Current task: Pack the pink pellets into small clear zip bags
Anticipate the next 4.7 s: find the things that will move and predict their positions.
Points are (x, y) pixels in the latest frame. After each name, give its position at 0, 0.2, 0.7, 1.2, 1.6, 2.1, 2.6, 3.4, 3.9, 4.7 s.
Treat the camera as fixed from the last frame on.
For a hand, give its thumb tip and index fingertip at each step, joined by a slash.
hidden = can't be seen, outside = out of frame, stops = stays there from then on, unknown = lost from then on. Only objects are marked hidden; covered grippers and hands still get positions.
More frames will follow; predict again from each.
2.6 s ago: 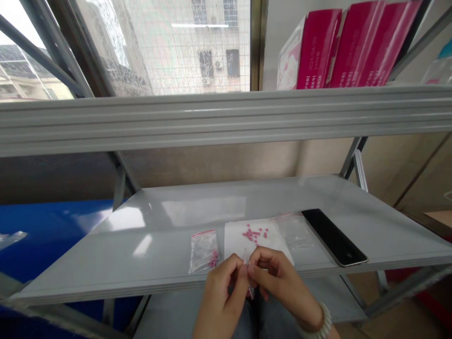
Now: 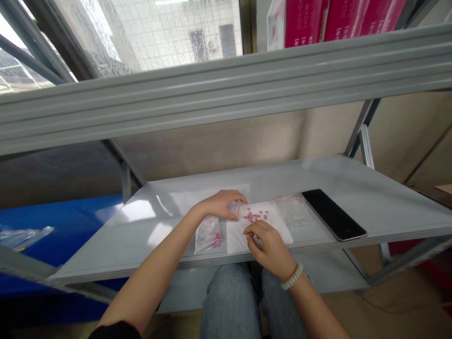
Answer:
small clear zip bag: (235, 208) (236, 209) (238, 210) (239, 208) (250, 231) (261, 257) (266, 261) (269, 264) (273, 261) (302, 218)
left hand: (240, 220)/(248, 206) (240, 221)/(248, 208) (235, 218)/(247, 209) (233, 213)/(247, 205) (254, 228)/(248, 210) (255, 247)/(258, 247) (261, 250)/(263, 261) (259, 247)/(259, 259) (257, 245)/(257, 257) (279, 198)/(282, 204)
right hand: (252, 237)/(244, 238) (251, 237)/(244, 239) (251, 238)/(244, 240) (251, 238)/(244, 241) (255, 237)/(258, 216) (261, 251)/(263, 257) (264, 252)/(268, 257) (270, 249)/(273, 253) (273, 245)/(274, 247) (305, 194)/(304, 200)

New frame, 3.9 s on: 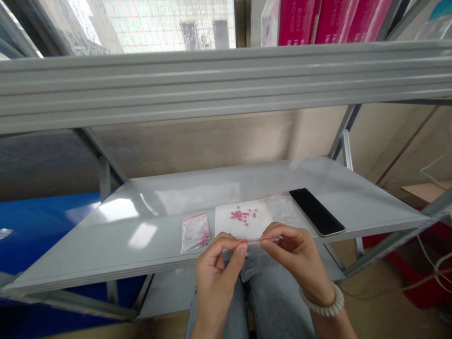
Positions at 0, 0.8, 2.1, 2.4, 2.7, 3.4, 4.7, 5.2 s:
small clear zip bag: (260, 258) (288, 215) (282, 212) stops
small clear zip bag: (195, 234) (195, 234) (195, 234) (194, 232) (191, 231) (230, 260) (241, 270) (246, 283)
left hand: (245, 243)/(244, 255) (267, 197)/(269, 203) (185, 240)/(184, 241) (183, 240)/(184, 237) (175, 241)/(178, 232) (216, 245)/(223, 237) (244, 276)/(241, 298) (281, 325)/(247, 261)
right hand: (260, 243)/(261, 244) (291, 193)/(291, 198) (217, 250)/(198, 241) (215, 252)/(194, 243) (218, 241)/(201, 224) (245, 256)/(252, 261) (248, 281)/(259, 292) (260, 280)/(267, 288)

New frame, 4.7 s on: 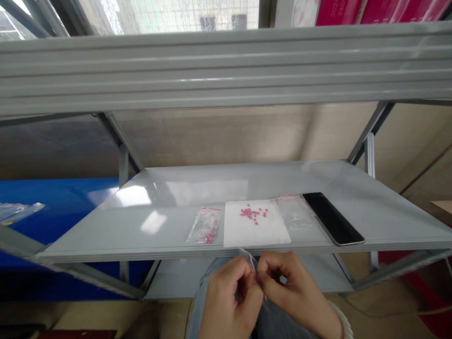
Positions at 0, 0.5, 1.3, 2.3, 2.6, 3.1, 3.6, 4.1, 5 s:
small clear zip bag: (251, 268) (257, 282) (252, 278) (249, 273) (220, 235) (223, 198) (229, 204) (231, 206) (233, 207)
left hand: (253, 275)/(249, 296) (292, 332)/(258, 260) (261, 287)/(270, 263) (258, 278)/(261, 248) (228, 241)/(227, 214) (229, 205)/(237, 194) (233, 214)/(243, 201) stops
right hand: (257, 280)/(268, 293) (270, 281)/(278, 290) (272, 281)/(267, 276) (271, 262)/(260, 264) (257, 238)/(243, 230) (248, 243)/(235, 241) (245, 246)/(234, 241) (244, 247)/(233, 241) (250, 236)/(239, 230)

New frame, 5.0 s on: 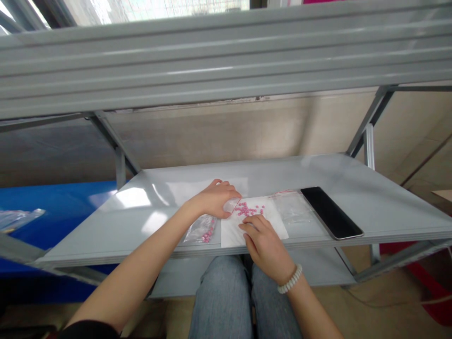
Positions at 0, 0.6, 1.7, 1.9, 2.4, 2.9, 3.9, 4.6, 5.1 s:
small clear zip bag: (231, 205) (241, 237) (260, 258) (261, 257) (270, 262) (293, 250) (292, 207) stops
small clear zip bag: (201, 230) (201, 230) (201, 230) (201, 230) (201, 230) (201, 230) (201, 230) (201, 223) (217, 234)
left hand: (230, 214)/(240, 203) (251, 239)/(245, 213) (258, 248)/(257, 261) (258, 248)/(255, 260) (258, 249)/(255, 263) (276, 228)/(277, 240) (245, 204)/(246, 197) (197, 222)/(196, 224) (212, 223)/(209, 224)
right hand: (247, 233)/(236, 229) (260, 234)/(255, 212) (258, 250)/(260, 258) (259, 250)/(263, 257) (268, 252)/(272, 256) (304, 235)/(306, 237) (279, 189)/(274, 190) (219, 239)/(204, 219) (235, 225)/(238, 229)

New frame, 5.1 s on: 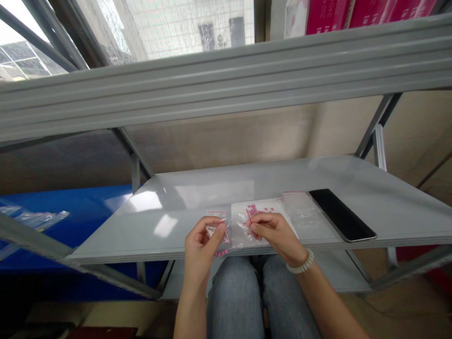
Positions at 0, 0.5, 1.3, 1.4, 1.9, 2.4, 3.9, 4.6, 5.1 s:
small clear zip bag: (234, 232) (254, 247) (258, 243) (259, 245) (258, 261) (254, 262) (234, 203) (239, 205) (238, 205)
left hand: (225, 224)/(221, 224) (248, 236)/(243, 247) (255, 252)/(253, 269) (251, 252)/(251, 269) (278, 283)/(266, 232) (264, 259)/(271, 249) (234, 211)/(245, 200) (237, 215)/(247, 203) (244, 210)/(244, 192)
right hand: (246, 226)/(249, 230) (247, 247)/(258, 250) (256, 247)/(269, 263) (260, 250)/(271, 264) (270, 259)/(282, 271) (272, 260)/(265, 263) (248, 247)/(235, 234) (248, 247)/(237, 237) (260, 228)/(256, 217)

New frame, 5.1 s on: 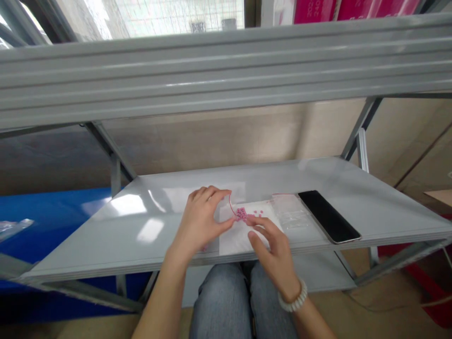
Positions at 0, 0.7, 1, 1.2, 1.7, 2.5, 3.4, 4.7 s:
small clear zip bag: (226, 209) (256, 252) (261, 256) (262, 257) (263, 261) (289, 234) (290, 212) (290, 212)
small clear zip bag: (197, 234) (197, 234) (197, 234) (197, 234) (197, 234) (197, 234) (197, 234) (208, 240)
left hand: (232, 214)/(233, 195) (254, 243)/(251, 255) (255, 248)/(252, 263) (256, 249)/(255, 263) (252, 248)/(249, 262) (272, 219)/(271, 230) (239, 194)/(241, 190) (197, 233)/(192, 225)
right hand: (249, 234)/(245, 221) (256, 243)/(257, 244) (256, 253)/(262, 254) (257, 251)/(261, 256) (261, 250)/(266, 253) (298, 220)/(303, 223) (291, 186)/(287, 185) (226, 241)/(226, 243)

